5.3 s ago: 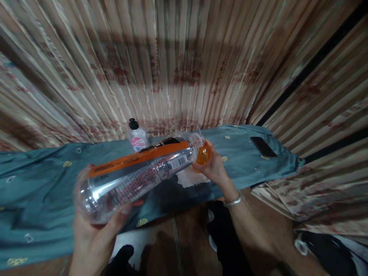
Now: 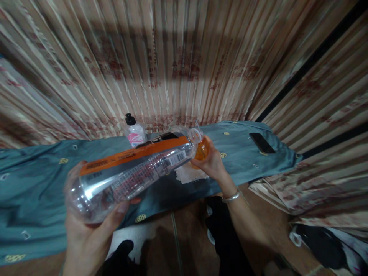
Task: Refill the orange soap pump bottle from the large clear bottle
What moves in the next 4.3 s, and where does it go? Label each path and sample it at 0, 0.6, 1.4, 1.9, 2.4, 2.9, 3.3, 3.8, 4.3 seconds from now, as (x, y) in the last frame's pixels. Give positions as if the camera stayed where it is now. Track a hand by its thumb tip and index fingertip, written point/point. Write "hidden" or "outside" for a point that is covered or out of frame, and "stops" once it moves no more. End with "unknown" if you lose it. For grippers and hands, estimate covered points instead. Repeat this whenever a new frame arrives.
large clear bottle with orange label: (137, 169) (147, 164) (164, 163) (170, 165) (178, 164) (155, 156) (154, 157) (142, 163) (140, 166)
left hand: (133, 196)/(89, 159) (131, 187)/(110, 162) (155, 192)/(144, 174) (169, 198)/(155, 180) (180, 197)/(162, 174) (162, 182)/(145, 170) (161, 182)/(143, 170) (157, 181)/(139, 168) (173, 200)/(163, 184)

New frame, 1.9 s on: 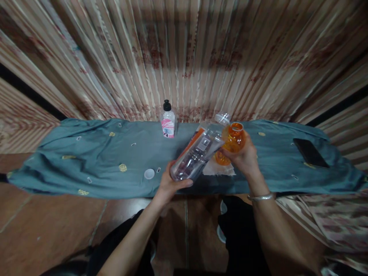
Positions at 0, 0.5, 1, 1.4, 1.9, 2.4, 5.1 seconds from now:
large clear bottle with orange label: (198, 151) (205, 152) (182, 141) (180, 143) (169, 146) stops
left hand: (192, 181)/(180, 163) (201, 184)/(186, 160) (185, 167)/(170, 153) (183, 167)/(169, 153) (180, 165)/(166, 150) (194, 185)/(186, 168) unknown
right hand: (217, 148)/(234, 130) (211, 148)/(228, 129) (215, 148)/(232, 129) (216, 148)/(234, 129) (216, 147)/(235, 128) (218, 144)/(233, 129) (220, 164)/(220, 160)

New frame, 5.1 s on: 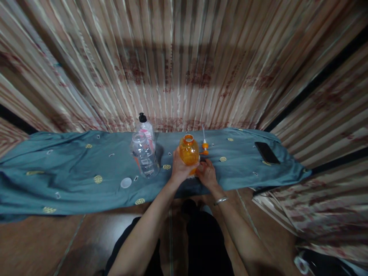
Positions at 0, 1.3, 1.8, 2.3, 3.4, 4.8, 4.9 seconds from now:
orange soap bottle: hidden hidden (184, 152) hidden (190, 152) stops
orange pump head with tube: (205, 146) (205, 146) (205, 146) (205, 146) (206, 145) (217, 116) (204, 123)
white paper tissue: hidden (192, 151) (192, 144) (199, 160) (202, 170) stops
right hand: (197, 169)/(197, 165) (189, 161)/(194, 146) (186, 144)/(189, 139) (196, 161)/(195, 159) (200, 141)/(204, 140) (211, 117)/(211, 121) (206, 122)/(204, 125)

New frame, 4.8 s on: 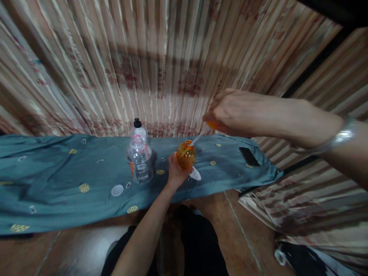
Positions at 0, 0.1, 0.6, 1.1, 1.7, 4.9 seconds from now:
orange soap bottle: (186, 156) (186, 156) (187, 155) (187, 156) (186, 157) (194, 154)
orange pump head with tube: (211, 125) (200, 131) (188, 141) (190, 139) (193, 136) (204, 134)
left hand: (190, 169)/(180, 155) (190, 169)/(181, 155) (192, 170)/(181, 153) (191, 169)/(179, 152) (193, 168)/(183, 155) (200, 166)/(190, 153)
right hand: (206, 126)/(206, 129) (201, 130)/(200, 133) (192, 142)/(187, 142) (185, 133)/(184, 125) (188, 145)/(184, 136) (195, 144)/(198, 141)

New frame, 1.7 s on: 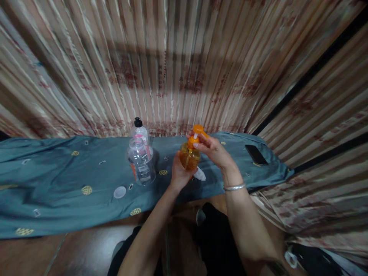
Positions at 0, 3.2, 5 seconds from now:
orange soap bottle: (189, 156) (198, 154) (198, 155)
orange pump head with tube: (197, 134) (209, 132) (207, 134)
left hand: (197, 168)/(186, 154) (204, 166)/(194, 152) (204, 167)/(194, 152)
right hand: (191, 145)/(187, 134) (199, 143)/(201, 140) (198, 145)/(199, 136)

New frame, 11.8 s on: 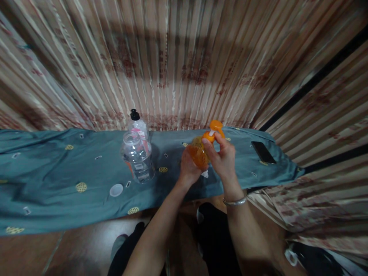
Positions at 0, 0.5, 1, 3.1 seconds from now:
orange pump head with tube: (213, 131) (210, 131) (204, 129) hidden
white paper tissue: (205, 174) (205, 174) (205, 174) (205, 139)
right hand: (204, 138)/(202, 138) (203, 139)/(204, 134) (202, 163)/(196, 157) (200, 151)/(196, 138)

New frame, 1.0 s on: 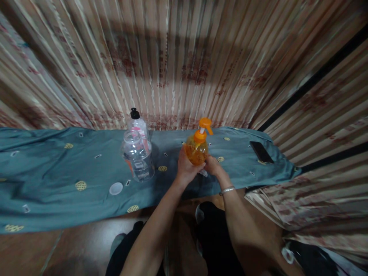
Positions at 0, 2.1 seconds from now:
white paper tissue: (204, 172) (205, 138)
right hand: (201, 162)/(195, 156) (199, 150)/(195, 138)

